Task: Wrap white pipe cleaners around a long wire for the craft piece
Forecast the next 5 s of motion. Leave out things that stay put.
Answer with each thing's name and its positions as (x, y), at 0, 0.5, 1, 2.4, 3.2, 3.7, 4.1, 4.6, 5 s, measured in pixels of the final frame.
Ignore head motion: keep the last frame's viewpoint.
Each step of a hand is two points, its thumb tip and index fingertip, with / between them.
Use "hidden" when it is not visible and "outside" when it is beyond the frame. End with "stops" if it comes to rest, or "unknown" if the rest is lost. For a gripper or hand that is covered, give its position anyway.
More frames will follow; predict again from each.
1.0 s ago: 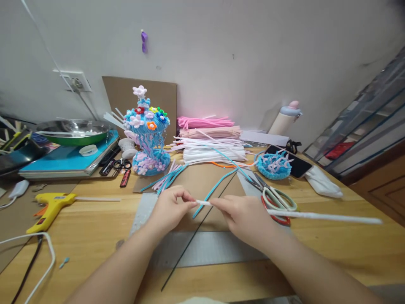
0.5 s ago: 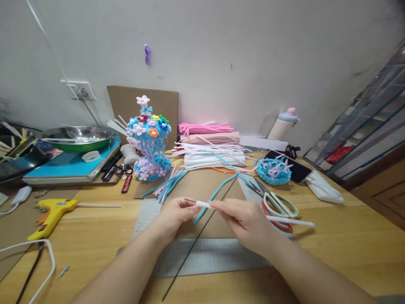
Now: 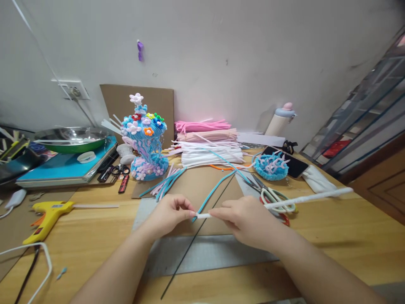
long wire wrapped in white pipe cleaner: (272, 205) (272, 219) (267, 218) (276, 210) (270, 218) (215, 219) (265, 212) (278, 207) (265, 215)
left hand: (198, 214)/(194, 215) (194, 205)/(195, 209) (197, 197)/(194, 204) (202, 203)/(199, 209) (199, 200)/(197, 199) (200, 218)/(203, 219) (202, 212)/(203, 215) (198, 209)/(198, 213) (197, 213)/(200, 220)
right hand: (226, 217)/(210, 218) (221, 207)/(207, 201) (219, 209)/(204, 198) (227, 210)/(211, 206) (219, 211)/(203, 202) (218, 223)/(207, 224) (215, 217)/(206, 217) (218, 212)/(209, 211) (212, 215)/(213, 226)

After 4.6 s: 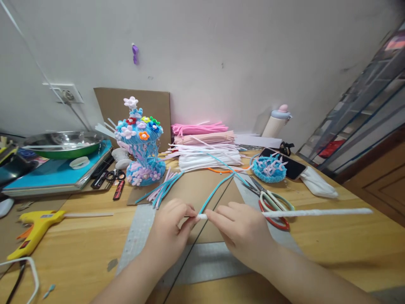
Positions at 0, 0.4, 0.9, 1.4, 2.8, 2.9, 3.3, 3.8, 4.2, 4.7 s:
long wire wrapped in white pipe cleaner: (278, 214) (265, 222) (264, 218) (260, 192) (257, 188) (255, 188) (254, 192) (269, 210) (270, 226) (268, 230)
left hand: (196, 216)/(197, 221) (195, 222)/(199, 229) (197, 216)/(200, 220) (197, 207)/(197, 215) (203, 219)/(200, 226) (203, 221)/(199, 230) (201, 227)/(199, 236) (197, 215)/(194, 205) (198, 218)/(200, 221) (201, 221)/(204, 221)
right hand: (217, 219)/(207, 218) (211, 223)/(213, 234) (210, 216)/(208, 222) (213, 213)/(205, 213) (212, 214)/(209, 218) (212, 216)/(209, 219) (217, 220)/(208, 220) (215, 213)/(212, 218) (209, 220)/(202, 219) (208, 220)/(200, 222)

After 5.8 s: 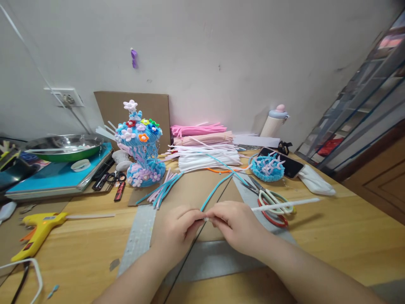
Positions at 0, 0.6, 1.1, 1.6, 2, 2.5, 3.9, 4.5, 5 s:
long wire wrapped in white pipe cleaner: (261, 209) (255, 209) (256, 211) (259, 212) (261, 220) (264, 216) (294, 194) (292, 194) (291, 194)
left hand: (201, 221)/(207, 219) (198, 223)/(200, 224) (202, 216)/(200, 219) (199, 219)/(202, 222) (200, 221)/(205, 219) (198, 223)/(207, 227) (213, 194)/(215, 195) (209, 149)/(207, 145) (211, 148)/(209, 145)
right hand: (211, 217)/(208, 224) (204, 222)/(205, 226) (208, 217)/(206, 224) (207, 219)/(202, 222) (206, 218)/(201, 222) (207, 223)/(205, 230) (227, 200)/(225, 205) (236, 194)/(232, 199) (236, 191)/(231, 195)

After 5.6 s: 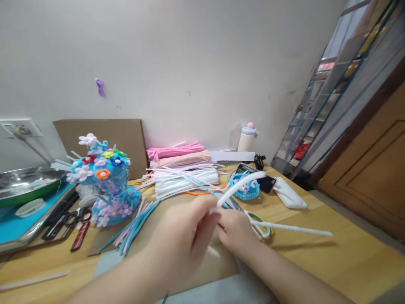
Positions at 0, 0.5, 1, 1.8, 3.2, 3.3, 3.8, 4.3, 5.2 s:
long wire wrapped in white pipe cleaner: (271, 225) (248, 225) (253, 269) outside outside outside (163, 285) (163, 286) (238, 278)
white pipe cleaner: (221, 201) (102, 212) (74, 284) (80, 300) (91, 303) (92, 302) (90, 302) (89, 303) (118, 280)
left hand: (211, 202)/(214, 209) (110, 225)/(123, 210) (112, 279)/(133, 260) (143, 283)/(148, 283) (157, 288)/(165, 289) (155, 284)/(162, 287) (152, 282)/(159, 286) (155, 286)/(159, 290) (151, 286)/(159, 292)
right hand: (213, 220)/(208, 223) (188, 229)/(180, 230) (177, 231)/(172, 236) (173, 270)/(167, 275) (163, 289)/(164, 297) (162, 290)/(162, 299) (161, 288)/(160, 298) (160, 290)/(159, 300) outside

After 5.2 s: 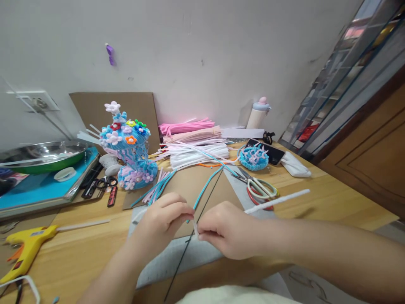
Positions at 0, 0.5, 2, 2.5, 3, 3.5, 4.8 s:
long wire wrapped in white pipe cleaner: (256, 209) (203, 215) (197, 195) (210, 204) (210, 205) (255, 187) (209, 147)
white pipe cleaner: (161, 211) (158, 226) (210, 244) (209, 245) (211, 243) (222, 242) (222, 186)
left hand: (189, 213)/(195, 218) (182, 226)/(184, 232) (197, 196)/(192, 194) (193, 199)/(185, 198) (194, 200)/(185, 203) (196, 206)/(197, 215) (197, 204)/(197, 215)
right hand: (202, 238)/(209, 247) (203, 219)/(206, 227) (196, 198)/(198, 203) (191, 201)/(192, 207) (192, 200)/(194, 206) (196, 209)/(202, 214) (205, 181)/(201, 185)

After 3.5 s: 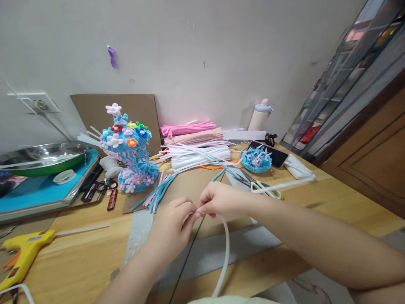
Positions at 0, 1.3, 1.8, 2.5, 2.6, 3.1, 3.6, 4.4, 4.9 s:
long wire wrapped in white pipe cleaner: (261, 191) (213, 150) (210, 157) (216, 160) (213, 159) (240, 172) (235, 173) (247, 160) (229, 166)
white pipe cleaner: (227, 250) (227, 190) (238, 192) (245, 195) (246, 195) (263, 202) (209, 228) (207, 217) (203, 211)
left hand: (200, 211)/(201, 220) (200, 208)/(200, 221) (205, 210)/(203, 225) (206, 212)/(203, 232) (206, 213)/(202, 231) (213, 224)/(206, 241) (210, 227)/(206, 245) (215, 216)/(210, 229) (208, 210)/(201, 223)
right hand: (199, 214)/(206, 219) (209, 185)/(205, 189) (204, 208)/(200, 208) (206, 211)/(208, 216) (205, 212)/(208, 216) (208, 222)/(203, 216) (204, 230)/(206, 222) (205, 220)/(205, 216) (209, 211)/(210, 217)

